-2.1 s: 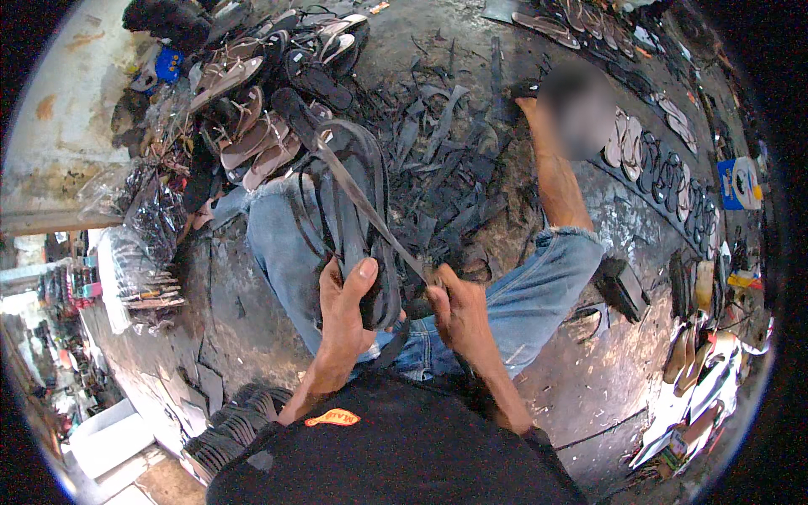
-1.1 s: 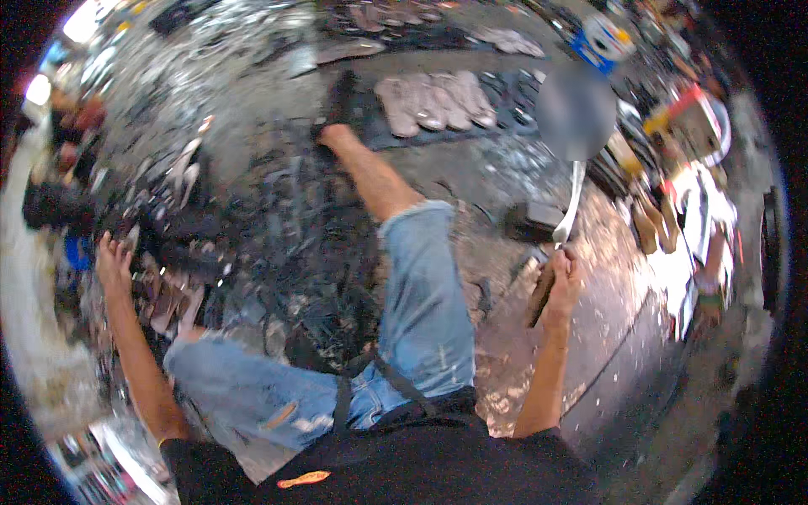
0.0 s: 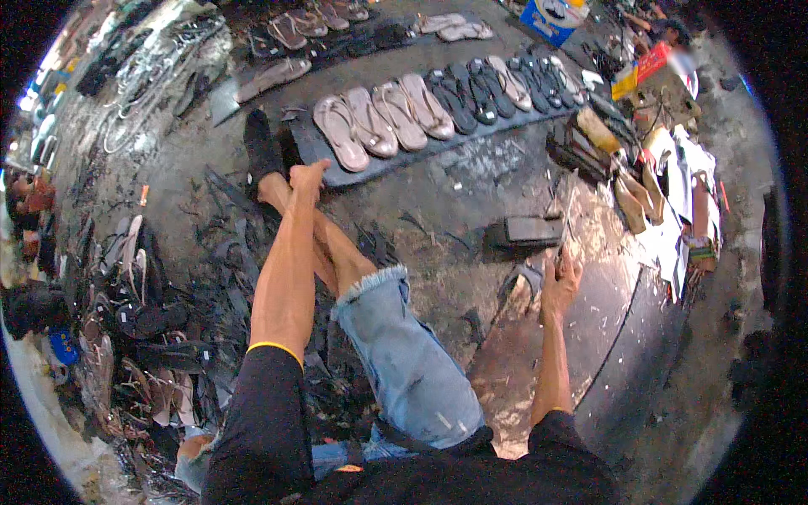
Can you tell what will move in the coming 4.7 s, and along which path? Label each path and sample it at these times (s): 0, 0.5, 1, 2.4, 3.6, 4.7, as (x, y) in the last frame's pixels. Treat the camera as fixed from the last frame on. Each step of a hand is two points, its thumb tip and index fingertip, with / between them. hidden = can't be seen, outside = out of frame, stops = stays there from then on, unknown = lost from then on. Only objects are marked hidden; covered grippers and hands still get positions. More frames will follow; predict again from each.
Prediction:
long knife with wooden handle: (562, 240) (526, 224) (467, 326) (275, 390) (556, 318) (556, 318)
dark rubber sheet with a row of sandals: (448, 111) (420, 108) (320, 314) (333, 264) (446, 178) (421, 206)
beige thong sandal: (340, 134) (267, 121) (233, 360) (253, 343) (410, 287) hidden
beige thong sandal: (370, 122) (316, 114) (259, 319) (269, 312) (421, 265) hidden
left hand: (315, 162)/(304, 178) (256, 134)/(248, 142) (244, 383)/(248, 371) (133, 486)/(137, 467) (362, 290)/(350, 270) (362, 303)/(379, 280)
right hand: (545, 264)/(556, 253) (521, 260)/(529, 244) (457, 343)/(451, 332) (292, 398)/(317, 408) (415, 310)/(409, 289) (433, 258)/(426, 235)

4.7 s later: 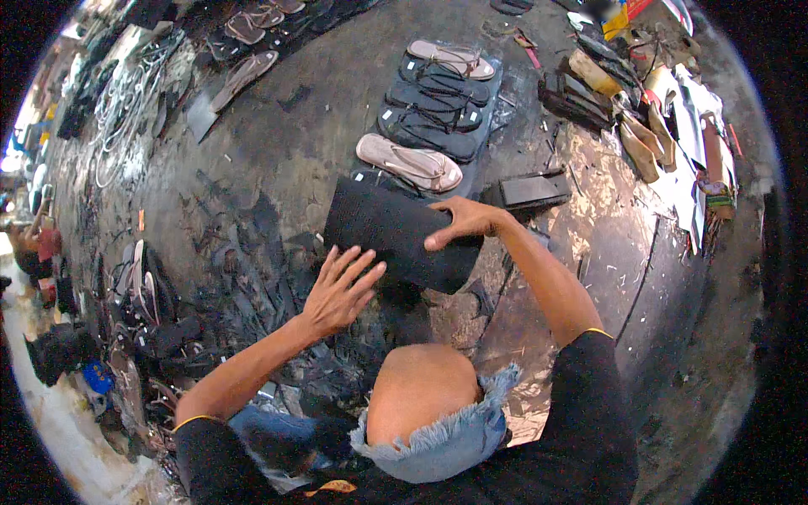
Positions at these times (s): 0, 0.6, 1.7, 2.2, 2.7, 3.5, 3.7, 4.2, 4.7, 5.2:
long knife with wooden handle: (579, 275) (579, 275) (579, 275) (579, 275) (579, 275) (608, 285) (595, 280) (511, 287) (447, 278) (355, 370)
dark rubber sheet with a row of sandals: (417, 189) (439, 96) (416, 73) (349, 175) (361, 169) (307, 184) (343, 221) (352, 212) (354, 195) (321, 231)
beige thong sandal: hidden hidden hidden (224, 239) (268, 281) (192, 246) (256, 306) (276, 313) (287, 308) (243, 321)
beige thong sandal: hidden hidden hidden (252, 233) (290, 255) (220, 225) (277, 283) (294, 278) (302, 272) (263, 284)
left hand: (368, 293)/(381, 269) (446, 34)/(450, 23) (403, 163)/(365, 123) (273, 269)/(238, 266) (353, 280)/(336, 273) (265, 263)/(215, 282) (303, 325)/(279, 311) (291, 317)/(276, 322) (306, 313)/(292, 324) (243, 330)/(254, 326)
right hand: (434, 241)/(429, 217) (432, 129)/(456, 90) (432, 141)/(456, 123) (565, 326)/(587, 320) (568, 333)/(583, 329) (604, 304)/(601, 303) (594, 293)/(586, 287) (488, 308)/(488, 290) (442, 334)/(449, 306) (379, 405)/(388, 400)

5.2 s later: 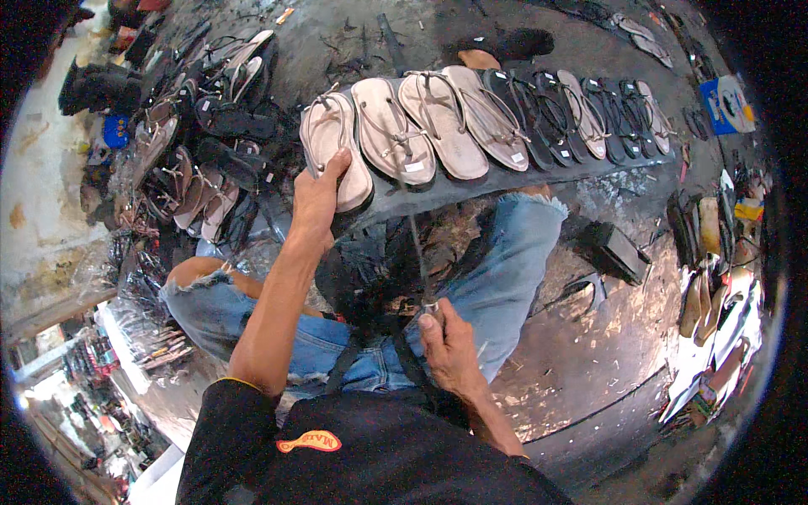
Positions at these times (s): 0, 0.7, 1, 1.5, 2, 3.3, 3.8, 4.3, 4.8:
long knife with wooden handle: (422, 268) (397, 241) (340, 96) (340, 144) (344, 241) (327, 285) (269, 270) (429, 174) (395, 296)
dark rubber sheet with a row of sandals: (505, 133) (500, 139) (506, 139) (530, 137) stops
beige thong sandal: (335, 151) (341, 173) (344, 170) (329, 191) (270, 217) (298, 366) (295, 359) (167, 162) (238, 250)
beige thong sandal: (394, 133) (396, 154) (401, 154) stops
left hand: (346, 154)/(346, 162) (348, 179)/(355, 182) (350, 178)/(362, 181) (303, 209)/(335, 212) (242, 257)/(263, 234) (273, 311)/(283, 298) (272, 308)/(282, 293) (198, 287)/(199, 248) (269, 275)/(271, 252)
right hand: (424, 315)/(426, 317) (388, 243)/(393, 222) (390, 233)/(392, 214) (355, 168)/(365, 181) (319, 302)/(337, 293) (369, 328)/(386, 319) (314, 289)/(344, 282) (417, 198)/(406, 201) (422, 368)/(432, 357)

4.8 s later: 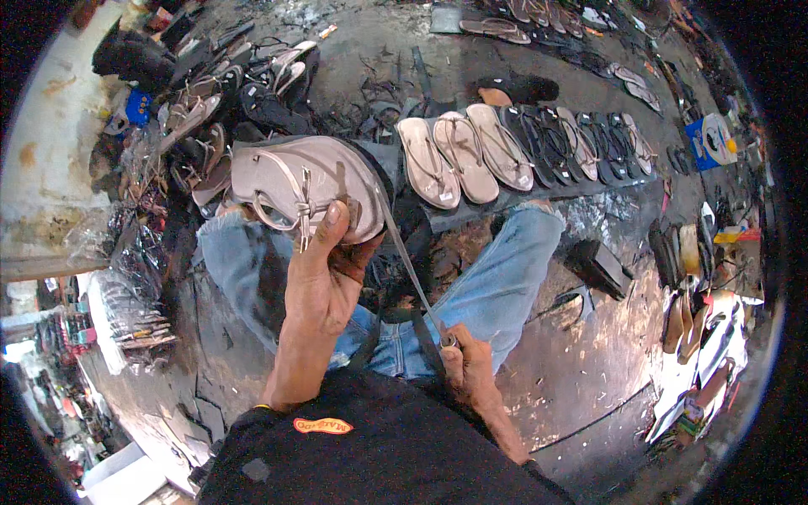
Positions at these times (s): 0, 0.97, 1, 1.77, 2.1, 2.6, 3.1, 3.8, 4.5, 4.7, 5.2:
long knife with wooden handle: (414, 278) (372, 281) (370, 290) (338, 146) (370, 172) (392, 312) (333, 262) (420, 280) (358, 249) (488, 200) (563, 302)
beige thong sandal: (307, 189) (319, 261) (320, 261) (317, 268) (331, 302) (329, 344) (332, 344) (306, 214) (309, 241) (279, 199) (275, 208)
left hand: (333, 214)/(334, 199) (322, 301)/(339, 300) (323, 301)/(339, 300) (337, 320)/(329, 309) (328, 272)/(316, 233) (312, 275)/(330, 274) (330, 285)/(337, 275) (319, 220)/(325, 207) (332, 281)/(329, 267) (291, 244)/(296, 220) (438, 186)/(390, 184)
right hand: (440, 339)/(445, 336) (407, 312)/(414, 316) (410, 320)/(418, 324) (343, 162)/(334, 191) (357, 247)/(363, 227) (440, 354)/(447, 348) (361, 265)/(375, 266) (440, 313)/(452, 313) (391, 282)/(393, 276) (480, 253)/(458, 263) (583, 284)/(561, 286)

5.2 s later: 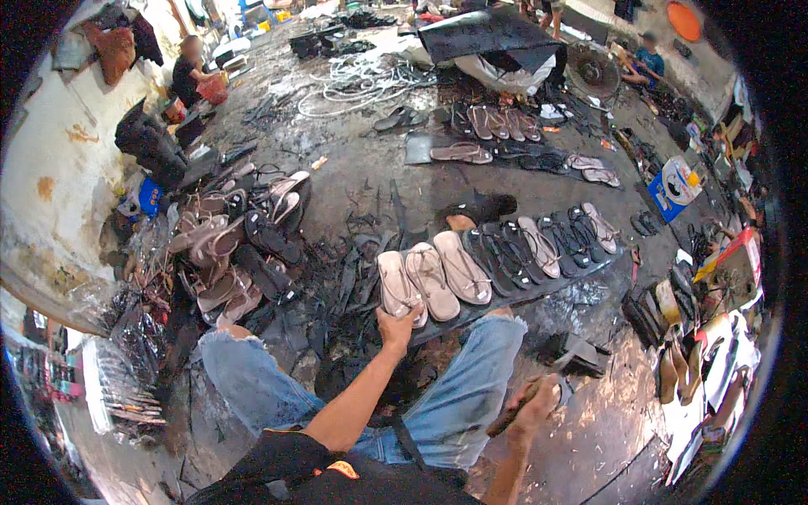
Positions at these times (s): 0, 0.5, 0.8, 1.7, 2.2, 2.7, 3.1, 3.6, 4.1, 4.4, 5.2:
long knife with wooden handle: (537, 394) (417, 363) (407, 350) (395, 290) (384, 242) (361, 384) (352, 371) (368, 377) (383, 383) (378, 369) (337, 357)
dark rubber sheet with a row of sandals: (508, 265) (478, 271) (475, 270) (473, 278) (486, 273) stops
beige thong sandal: (400, 288) (368, 275) (371, 274) (366, 293) (337, 321) (304, 410) (309, 405) (281, 353) (293, 319) (308, 332) (306, 337)
left hand: (421, 307)/(379, 306) (380, 288)/(365, 287) (380, 294)/(371, 292) (370, 326)/(355, 314) (344, 382)/(318, 350) (293, 347)/(311, 351) (314, 362)/(322, 359) (262, 333)/(268, 321) (295, 328)/(308, 316) (326, 357)/(325, 341) (315, 356)/(319, 354)
right hand: (554, 374)/(534, 380) (418, 395)/(424, 402) (403, 353)/(410, 364) (361, 300)/(368, 304) (341, 289)/(344, 288) (402, 423)/(406, 417) (393, 400)/(410, 396) (373, 293)/(372, 307) (414, 431)/(419, 425) (414, 401)/(427, 399) (367, 386)/(381, 387)

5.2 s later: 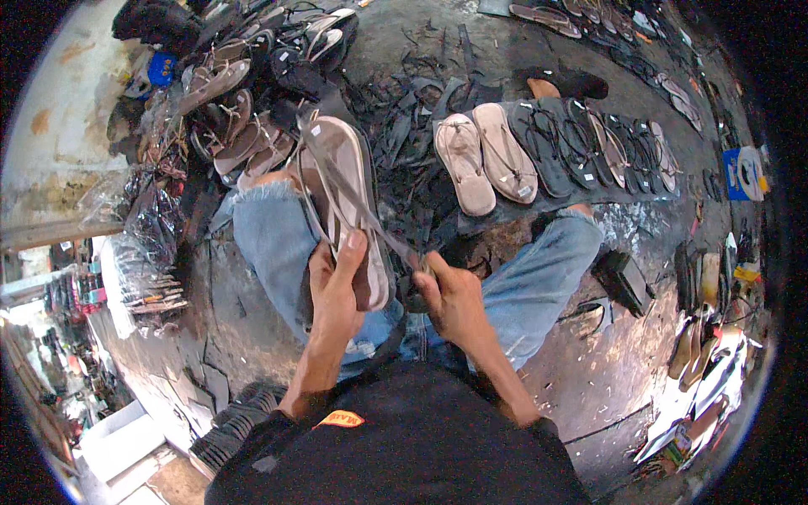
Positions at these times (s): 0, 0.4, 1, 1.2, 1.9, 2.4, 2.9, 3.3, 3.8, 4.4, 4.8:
long knife with wooden handle: (379, 230) (401, 262) (429, 305) (431, 332) (389, 254) (418, 258) (448, 262) (439, 278) (556, 265) (622, 309) (621, 273)
beige thong sandal: (343, 211) (348, 226) (362, 320) (362, 328) (372, 320) (323, 266) (358, 218) (349, 240) (372, 204) (308, 113) (308, 113)
left hand: (352, 234)/(357, 229) (367, 268)/(357, 255) (324, 246)/(341, 235) (326, 260)/(345, 247) (368, 263)/(374, 251) (324, 220)/(341, 194) (360, 216)/(372, 201) (376, 269)/(376, 262) (364, 228)/(352, 208) (328, 169)/(319, 144) (309, 154)/(283, 140)
right hand: (416, 273)/(431, 273) (421, 107)/(416, 126) (469, 355)/(464, 349) (471, 399)/(473, 392) (437, 297)/(445, 289) (458, 237)/(456, 239) (479, 328)/(482, 321) (457, 305)/(464, 297) (543, 266)/(547, 268) (612, 304)/(604, 314) (601, 276)/(597, 282)

